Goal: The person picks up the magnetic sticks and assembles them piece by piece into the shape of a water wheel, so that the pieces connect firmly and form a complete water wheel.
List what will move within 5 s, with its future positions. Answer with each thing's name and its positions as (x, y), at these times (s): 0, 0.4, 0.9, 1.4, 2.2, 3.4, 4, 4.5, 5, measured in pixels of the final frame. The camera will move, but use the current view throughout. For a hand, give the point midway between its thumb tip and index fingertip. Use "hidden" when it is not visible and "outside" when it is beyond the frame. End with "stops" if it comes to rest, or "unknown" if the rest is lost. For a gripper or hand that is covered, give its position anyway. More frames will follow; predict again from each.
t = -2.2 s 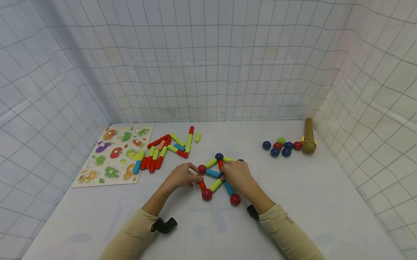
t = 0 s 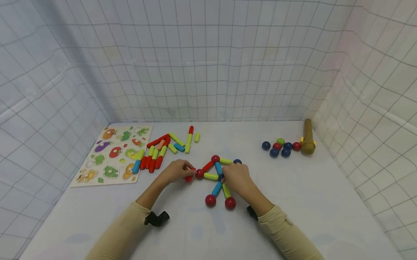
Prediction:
red magnetic stick: (208, 167) (207, 166) (208, 166) (210, 165) (214, 162) (223, 162) (222, 162) (223, 163) hidden
red magnetic stick: (190, 178) (200, 186) (204, 189) (201, 184) (200, 175) (205, 166) (205, 166) (205, 166) (211, 163)
red magnetic stick: (159, 162) (159, 162) (159, 162) (159, 162) hidden (193, 185) (197, 185) (196, 184) (199, 178)
left hand: (187, 170) (192, 182) (195, 181) (194, 173) (160, 160) (185, 175) (190, 172) (153, 161) (149, 163)
right hand: (217, 180) (217, 180) (217, 180) (215, 181) (211, 179) stops

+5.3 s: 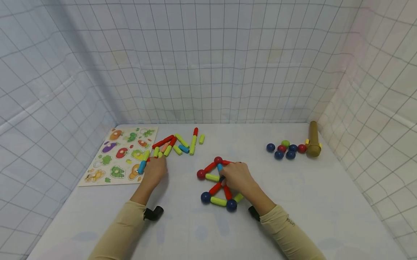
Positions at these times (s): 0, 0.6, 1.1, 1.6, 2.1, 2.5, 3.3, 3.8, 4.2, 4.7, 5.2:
red magnetic stick: hidden hidden (167, 164) (200, 186) (203, 186) (202, 185) (202, 183) (200, 183) stops
lime green magnetic stick: hidden hidden hidden (165, 165) (165, 165) (165, 165) (166, 163) (163, 165) (214, 172) (219, 170) (219, 171)
dark blue magnetic ball: (279, 155) (279, 155) (279, 155) (279, 155) (279, 155) (279, 155) (279, 155) (279, 155) (279, 155) (279, 155) (256, 157)
left hand: (156, 165) (160, 163) (165, 166) (194, 177) (198, 173) (198, 172) (159, 165) (158, 167) (206, 172) (213, 170) (189, 174)
right hand: (215, 182) (215, 183) (215, 183) (215, 182) (214, 182) (213, 182) (229, 190) (234, 187) (233, 183) (233, 183) (267, 153)

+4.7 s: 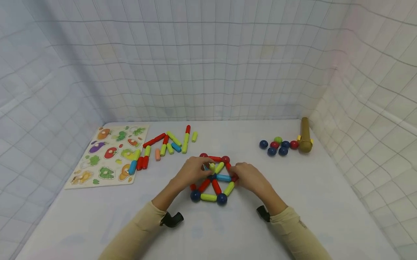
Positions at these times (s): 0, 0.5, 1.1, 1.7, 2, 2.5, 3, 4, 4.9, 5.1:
red magnetic stick: (215, 158) (214, 158) (210, 159) (209, 159) (205, 161) stops
red magnetic stick: (197, 164) (196, 165) (196, 166) (195, 167) (193, 174) stops
red magnetic stick: (193, 187) (192, 184) (193, 186) (193, 186) (199, 194) stops
dark blue magnetic ball: (272, 152) (249, 155) (215, 160) stops
lime green magnetic stick: (195, 136) (195, 136) (195, 136) (195, 136) (195, 136) (197, 140) (198, 144) (207, 150) stops
lime green magnetic stick: (184, 147) (184, 147) (184, 147) (184, 147) (184, 147) hidden hidden hidden (182, 152) (193, 155)
left hand: (206, 169) (182, 173) (182, 175) (181, 177) (180, 169) (193, 140) (193, 143) (182, 141) (180, 152) (187, 154)
right hand: (227, 182) (260, 150) (211, 161) (226, 176) (228, 171) (228, 168) stops

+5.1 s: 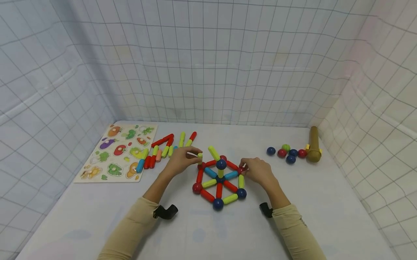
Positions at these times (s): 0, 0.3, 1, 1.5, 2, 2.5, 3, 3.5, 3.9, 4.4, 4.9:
red magnetic stick: (211, 162) (211, 163) (210, 164) (210, 164) (210, 165) (209, 165) (211, 164) (222, 160) stops
red magnetic stick: (199, 177) (200, 176) (200, 178) (199, 178) (200, 178) (200, 178) (200, 178) (200, 171) stops
red magnetic stick: (207, 196) (207, 196) (208, 197) (208, 198) (209, 198) (209, 198) (209, 197) (201, 191) (197, 188) stops
dark blue magnetic ball: (271, 151) (271, 151) (245, 145) (222, 139) (204, 144) (201, 151) (202, 151) (208, 147) stops
left hand: (195, 156) (198, 157) (196, 163) (196, 163) (196, 163) (196, 162) (196, 165) (199, 159) (182, 152) (185, 144) (182, 151)
right hand: (234, 171) (234, 172) (258, 150) (217, 140) (194, 144) (192, 152) (225, 160) (233, 177) stops

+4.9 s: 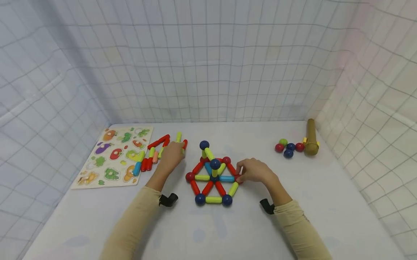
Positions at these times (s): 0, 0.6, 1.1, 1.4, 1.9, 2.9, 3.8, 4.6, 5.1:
red magnetic stick: (184, 144) (184, 143) (185, 146) (185, 153) (186, 167) (192, 166) stops
red magnetic ball: (279, 148) (279, 148) (279, 148) (279, 148) (279, 148) hidden (265, 140) (192, 152) (190, 159)
left hand: (178, 151) (194, 160) (180, 142) (181, 144) (182, 167) (188, 169) stops
right hand: (231, 179) (231, 179) (230, 180) (231, 180) (231, 179) (267, 143) (255, 142) (186, 154) (183, 160)

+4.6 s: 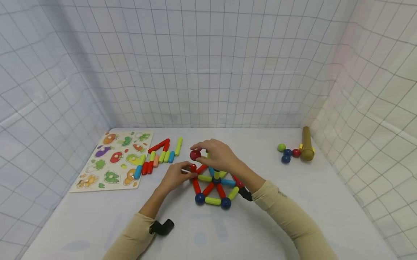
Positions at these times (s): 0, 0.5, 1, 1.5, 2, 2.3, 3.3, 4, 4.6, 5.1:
red magnetic stick: (236, 178) (235, 176) (235, 174) (236, 183) (235, 189) stops
red magnetic stick: hidden hidden (224, 164) (227, 168) (230, 169) stops
red magnetic stick: (197, 186) (197, 187) (197, 187) (195, 179) (197, 174) stops
lime green magnetic stick: hidden hidden (213, 156) (219, 156) stops
dark blue magnetic ball: (210, 146) (210, 145) (210, 147) (221, 148) (226, 149) stops
red magnetic stick: (194, 169) (193, 170) (193, 170) (197, 163) (202, 159) stops
red magnetic ball: (195, 155) (192, 161) (192, 162) (197, 155) (202, 151) stops
lime green magnetic stick: (178, 150) (178, 150) (178, 150) (178, 150) hidden hidden (198, 162) (206, 163) stops
left hand: (189, 171) (189, 170) (187, 173) (189, 167) (182, 152) (172, 150) (190, 162) (198, 164) (166, 156) (170, 164)

